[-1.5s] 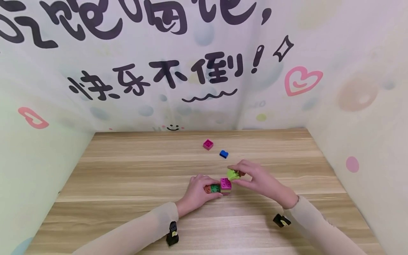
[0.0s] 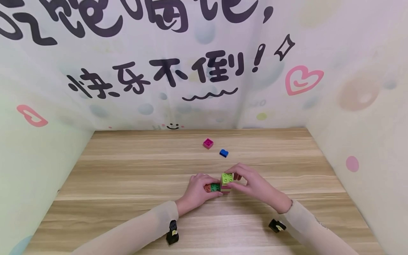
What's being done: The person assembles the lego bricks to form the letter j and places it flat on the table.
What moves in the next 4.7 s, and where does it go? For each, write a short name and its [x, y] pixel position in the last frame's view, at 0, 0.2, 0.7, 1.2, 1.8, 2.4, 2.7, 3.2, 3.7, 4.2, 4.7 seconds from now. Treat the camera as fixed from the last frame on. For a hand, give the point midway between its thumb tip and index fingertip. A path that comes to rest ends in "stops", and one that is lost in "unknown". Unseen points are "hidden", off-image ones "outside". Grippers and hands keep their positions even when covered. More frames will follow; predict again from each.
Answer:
magenta square lego brick: [208, 144] [208, 144] [208, 144] [208, 144] [208, 144] [208, 144] [208, 144] [209, 144] [212, 144] [217, 142] [226, 145]
right hand: [226, 180] [225, 181] [225, 182] [225, 182] [229, 153] [219, 144] [211, 144] [206, 144] [209, 145] [214, 144] [222, 144]

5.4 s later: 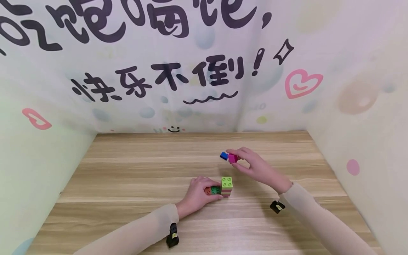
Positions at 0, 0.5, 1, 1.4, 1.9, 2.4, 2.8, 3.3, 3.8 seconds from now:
magenta square lego brick: [233, 158] [237, 164] [232, 174] [230, 176] [228, 178] stops
right hand: [229, 159] [233, 167] [230, 176] [229, 178] [226, 180] [225, 178] [225, 179] stops

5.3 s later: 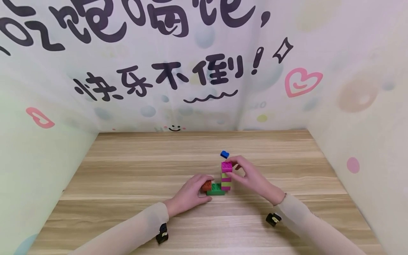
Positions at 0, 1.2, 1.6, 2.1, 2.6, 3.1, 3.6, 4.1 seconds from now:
right hand: [225, 168] [222, 164] [221, 166] [228, 153] [221, 155] stops

